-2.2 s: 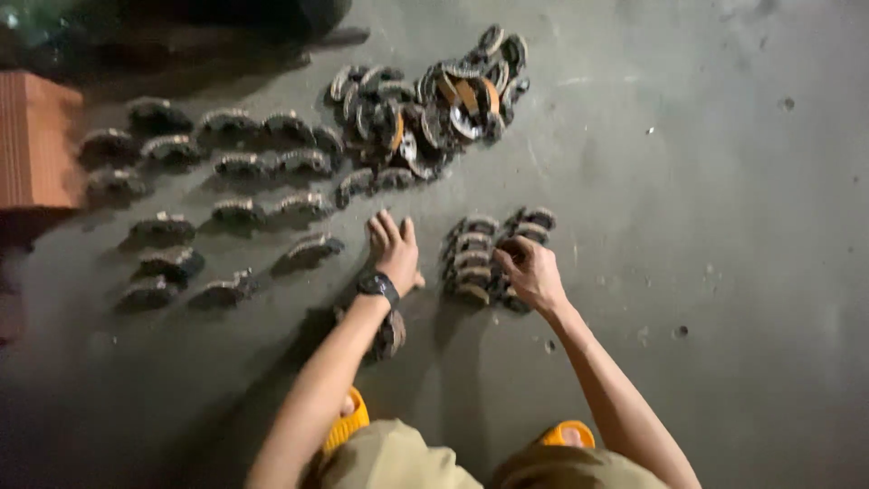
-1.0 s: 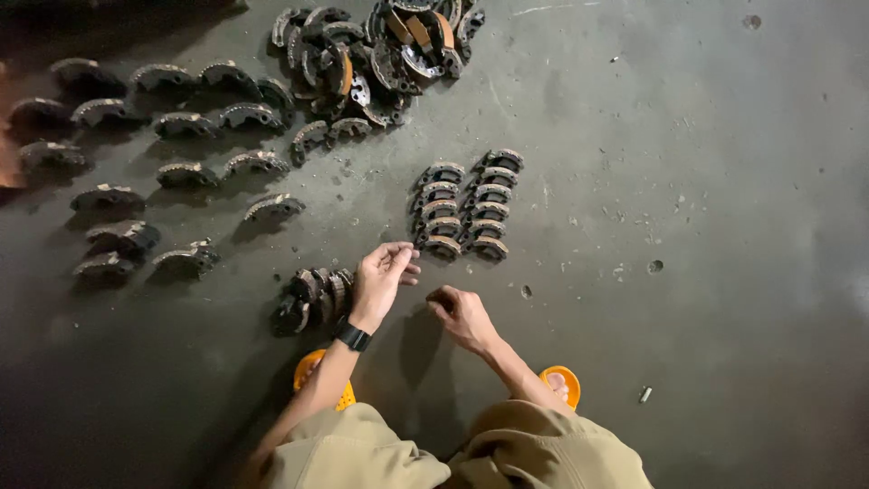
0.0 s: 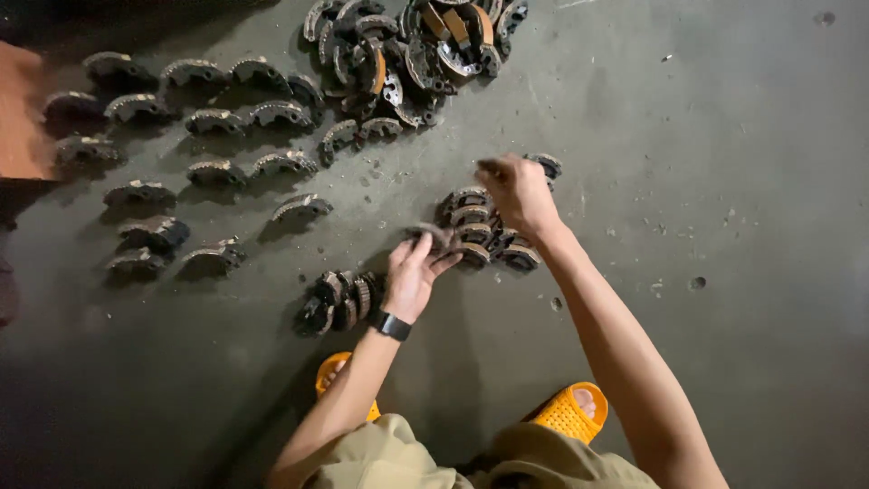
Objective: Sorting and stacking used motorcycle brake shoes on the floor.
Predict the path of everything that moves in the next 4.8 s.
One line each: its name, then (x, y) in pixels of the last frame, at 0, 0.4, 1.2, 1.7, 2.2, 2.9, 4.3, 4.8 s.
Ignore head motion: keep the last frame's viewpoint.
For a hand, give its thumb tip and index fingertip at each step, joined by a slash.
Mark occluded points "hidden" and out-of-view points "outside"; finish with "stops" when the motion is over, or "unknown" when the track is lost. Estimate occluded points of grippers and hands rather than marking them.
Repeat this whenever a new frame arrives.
curved brake shoe with tan lining: (428, 235) (415, 252) (438, 291) (436, 289) (426, 295) (421, 288) (410, 282) (422, 290)
curved brake shoe with tan lining: (467, 197) (485, 183) (474, 286) (450, 292) (436, 291) (433, 283) (425, 274) (438, 285)
curved brake shoe with tan lining: (471, 254) (471, 254) (471, 254) (471, 254) (471, 254) (471, 254) (461, 273) (454, 284)
left hand: (424, 236)/(437, 232) (409, 252)/(423, 246) (456, 299)/(456, 302) (447, 287)/(458, 280) (435, 274)/(444, 272) (437, 269)/(439, 268) (438, 287)/(435, 274) (452, 302)/(460, 279)
right hand: (476, 180)/(476, 171) (489, 173)/(496, 177) (481, 305)/(486, 292) (462, 307)/(463, 295) (507, 271)/(509, 262) (473, 300)/(473, 287) (458, 302)/(463, 273) (452, 310)/(457, 281)

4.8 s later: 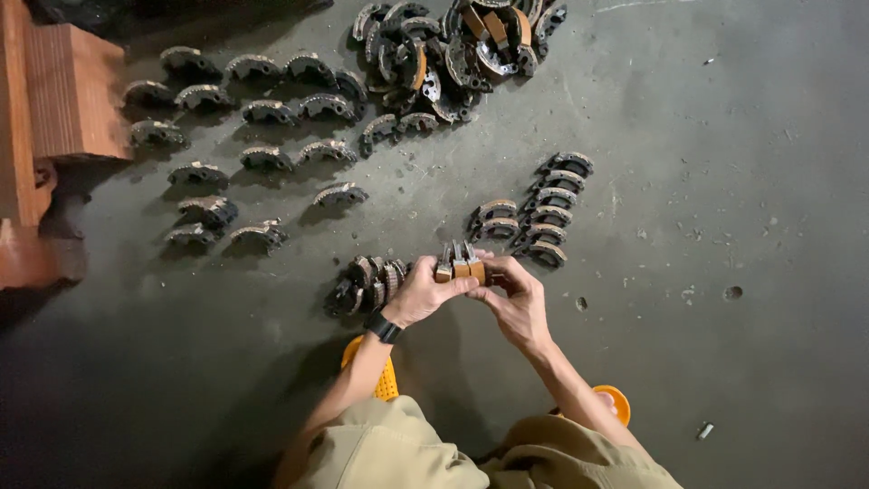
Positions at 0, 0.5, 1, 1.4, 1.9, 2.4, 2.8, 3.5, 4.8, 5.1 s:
curved brake shoe with tan lining: (444, 269) (447, 269) (442, 268) (425, 257) (423, 254) (429, 259) (432, 261) (440, 263) (449, 254) (450, 251)
curved brake shoe with tan lining: (460, 266) (462, 266) (457, 264) (442, 253) (438, 248) (446, 256) (450, 258) (460, 260) (485, 247) (486, 245)
curved brake shoe with tan lining: (497, 209) (497, 209) (497, 209) (497, 209) (507, 195) (477, 258) (478, 262) (483, 263) (512, 247) (513, 245)
curved brake shoe with tan lining: (477, 268) (476, 267) (470, 264) (454, 257) (452, 249) (460, 257) (464, 259) (471, 260) (503, 247) (503, 245)
left hand: (473, 283)/(482, 262) (476, 287)/(479, 263) (470, 278)/(478, 262) (452, 259)/(457, 248) (453, 256)/(461, 243) (458, 266)/(458, 262) (461, 271)/(456, 267) (469, 272)/(460, 268) (473, 228)/(491, 232) (473, 227)/(491, 231)
right hand: (473, 291)/(479, 264) (473, 289)/(479, 267) (470, 291)/(473, 264) (517, 227)/(517, 210) (514, 211)/(512, 195) (467, 283)/(488, 266) (467, 286)/(489, 269) (473, 286)/(489, 270) (514, 233)/(501, 243) (513, 231)/(499, 240)

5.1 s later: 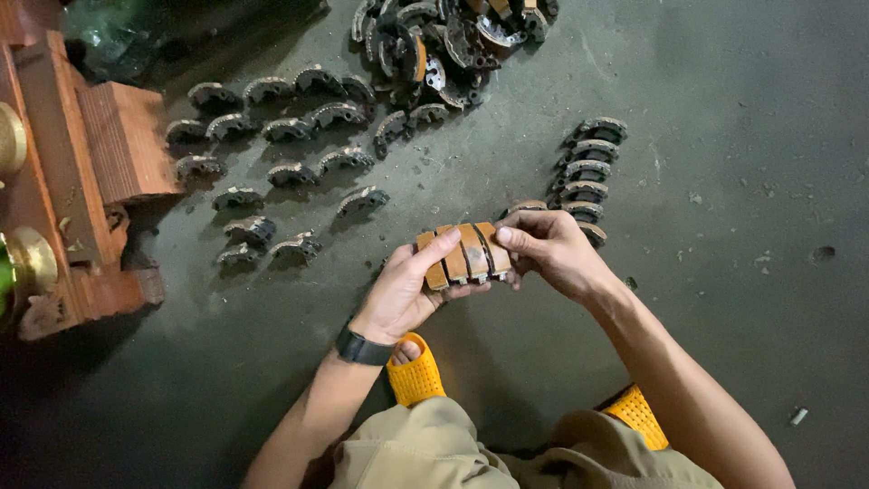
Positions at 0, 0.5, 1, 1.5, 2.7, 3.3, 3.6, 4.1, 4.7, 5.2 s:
curved brake shoe with tan lining: (432, 261) (427, 257) (447, 255) (419, 246) (478, 276) (450, 271) (456, 272) (458, 280) (464, 277) (436, 262)
curved brake shoe with tan lining: (454, 255) (448, 253) (469, 226) hidden (465, 170) stops
curved brake shoe with tan lining: (494, 249) (488, 246) (483, 214) hidden (462, 146) stops
curved brake shoe with tan lining: (527, 208) (527, 208) (527, 208) (527, 208) (527, 208) (495, 223) (485, 263) (491, 274) (493, 271) (463, 260)
curved brake shoe with tan lining: (474, 253) (468, 250) (477, 221) hidden (467, 156) stops
curved brake shoe with tan lining: (593, 151) (593, 151) (593, 151) (593, 151) (525, 271) (466, 265) (473, 266) (477, 274) (480, 272) (451, 259)
left hand: (448, 234)/(478, 234) (443, 230)/(468, 228) (454, 232)/(467, 230) (428, 228)/(438, 228) (491, 268)/(502, 270) (479, 279)/(483, 263) (485, 280)/(489, 273) (486, 293)/(487, 287) (491, 288)/(488, 281) (461, 263)/(468, 251)
right hand: (502, 231)/(493, 240) (496, 229)/(487, 236) (468, 241)/(477, 191) (459, 189)/(443, 145) (520, 285)/(526, 263) (511, 236)/(507, 215) (488, 284)/(498, 258) (491, 294)/(499, 275) (501, 288)/(498, 273) (502, 303)/(500, 291)

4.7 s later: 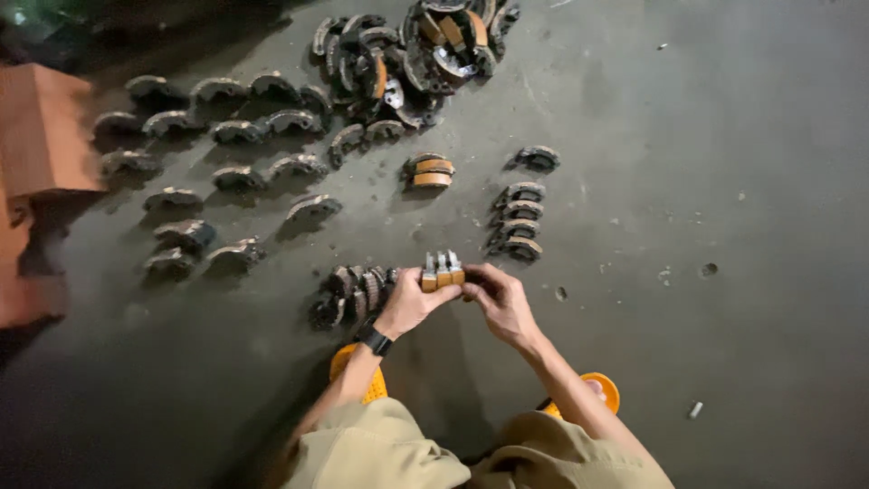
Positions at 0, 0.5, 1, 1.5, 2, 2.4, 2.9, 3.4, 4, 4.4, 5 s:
curved brake shoe with tan lining: (429, 277) (402, 262) (405, 260) (404, 262) (420, 271) (424, 272) (409, 265) (417, 271) (430, 265) (437, 227) (421, 230)
curved brake shoe with tan lining: (456, 272) (428, 261) (431, 257) (431, 257) (450, 270) (452, 270) (437, 264) (445, 270) (456, 266) (439, 244) (427, 256)
curved brake shoe with tan lining: (443, 273) (415, 260) (418, 259) (418, 260) (435, 270) (437, 271) (423, 265) (430, 270) (442, 265) (440, 236) (423, 245)
curved brake shoe with tan lining: (524, 192) (524, 192) (524, 192) (574, 199) (464, 273) (467, 272) (450, 267) (460, 273) (474, 271) (491, 263) (466, 259)
curved brake shoe with tan lining: (521, 249) (521, 249) (521, 249) (521, 249) (521, 249) (521, 249) (518, 239) (475, 276) (486, 275) (500, 265) (479, 265)
left hand: (454, 287)/(450, 282) (427, 263)/(432, 253) (429, 265)/(434, 253) (431, 265)/(437, 251) (447, 281)/(451, 274) (455, 287)/(453, 276) (444, 277)/(440, 265) (453, 285)/(449, 274) (462, 282)/(461, 271) (446, 258)/(429, 224) (474, 258)/(476, 262)
right hand: (465, 287)/(461, 273) (463, 303)/(460, 292) (533, 199)/(533, 184) (577, 207)/(578, 199) (454, 296)/(473, 272) (454, 291)/(474, 269) (531, 258)/(535, 230) (455, 298)/(487, 280) (466, 293)/(492, 271) (485, 279)/(506, 258) (463, 277)/(483, 257)

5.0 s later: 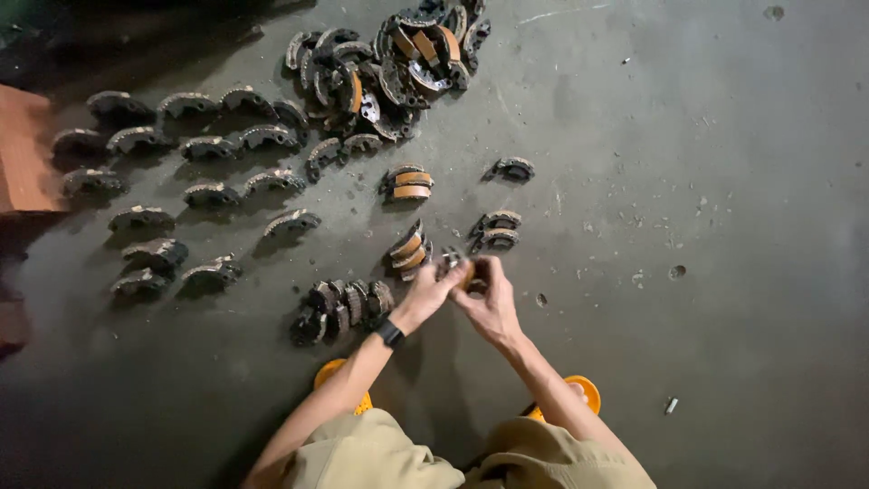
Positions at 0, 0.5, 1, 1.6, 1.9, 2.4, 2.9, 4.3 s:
curved brake shoe with tan lining: (512, 168) (512, 168) (512, 168) (512, 168) (512, 168) (517, 167) (470, 248) (454, 268)
curved brake shoe with tan lining: (455, 268) (433, 264) (423, 255) (419, 248) (413, 249) (418, 251) (413, 251) (400, 266)
curved brake shoe with tan lining: (501, 220) (501, 220) (505, 222) (460, 243) (458, 247) (460, 253) (456, 251) (442, 268)
curved brake shoe with tan lining: (498, 238) (499, 255) (451, 252) (446, 244) (439, 245) (444, 251) (441, 249) (423, 268)
curved brake shoe with tan lining: (467, 273) (447, 261) (438, 254) (433, 246) (427, 246) (433, 250) (428, 250) (416, 267)
left hand: (462, 267)/(464, 270) (455, 271)/(460, 256) (450, 267)/(453, 249) (445, 258)/(445, 251) (437, 256)/(422, 235) (452, 263)/(440, 248) (449, 264)/(444, 251) (416, 259)/(424, 253)
right hand: (452, 286)/(471, 265) (505, 265)/(521, 250) (500, 247)/(495, 228) (457, 263)/(466, 244) (455, 264)/(471, 253) (533, 178)/(527, 147) (463, 267)/(478, 249) (463, 256)/(457, 259)

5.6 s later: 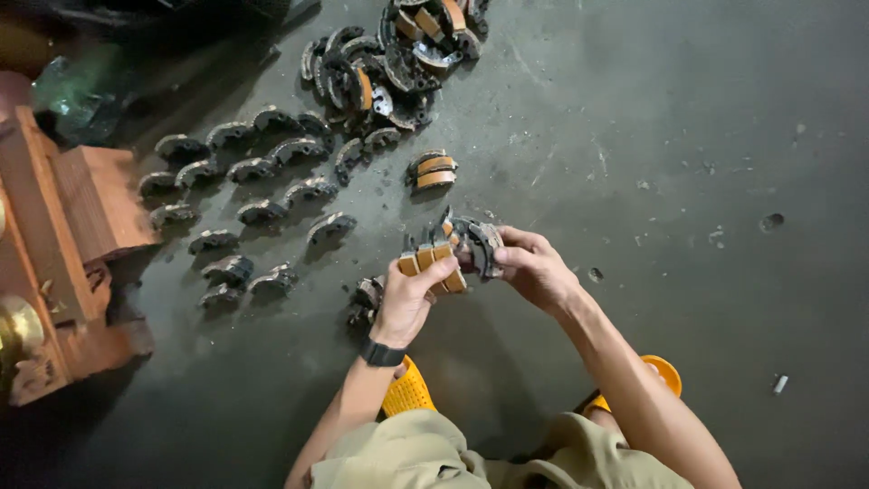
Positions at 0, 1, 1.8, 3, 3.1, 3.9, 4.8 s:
curved brake shoe with tan lining: (485, 247) (502, 244) (499, 263) (502, 275) (508, 270) (522, 218) (568, 178)
curved brake shoe with tan lining: (410, 266) (419, 271) (397, 291) (381, 300) (382, 300) (389, 297) (393, 300)
curved brake shoe with tan lining: (467, 244) (484, 251) (457, 265) (430, 268) (429, 267) (442, 265) (445, 251)
curved brake shoe with tan lining: (448, 265) (459, 262) (424, 278) (400, 282) (401, 281) (411, 280) (417, 277)
curved brake shoe with tan lining: (428, 262) (438, 266) (409, 286) (390, 294) (390, 292) (400, 291) (405, 290)
left hand: (448, 262)/(454, 244) (464, 270)/(463, 251) (411, 276)/(416, 252) (382, 281)/(393, 258) (383, 281)/(394, 258) (397, 278)/(402, 258) (398, 275)/(407, 254)
right hand: (497, 252)/(477, 234) (492, 270)/(482, 239) (522, 250)/(485, 254) (506, 295)/(488, 244) (521, 285)/(487, 235) (513, 233)/(517, 197) (477, 260)/(461, 241)

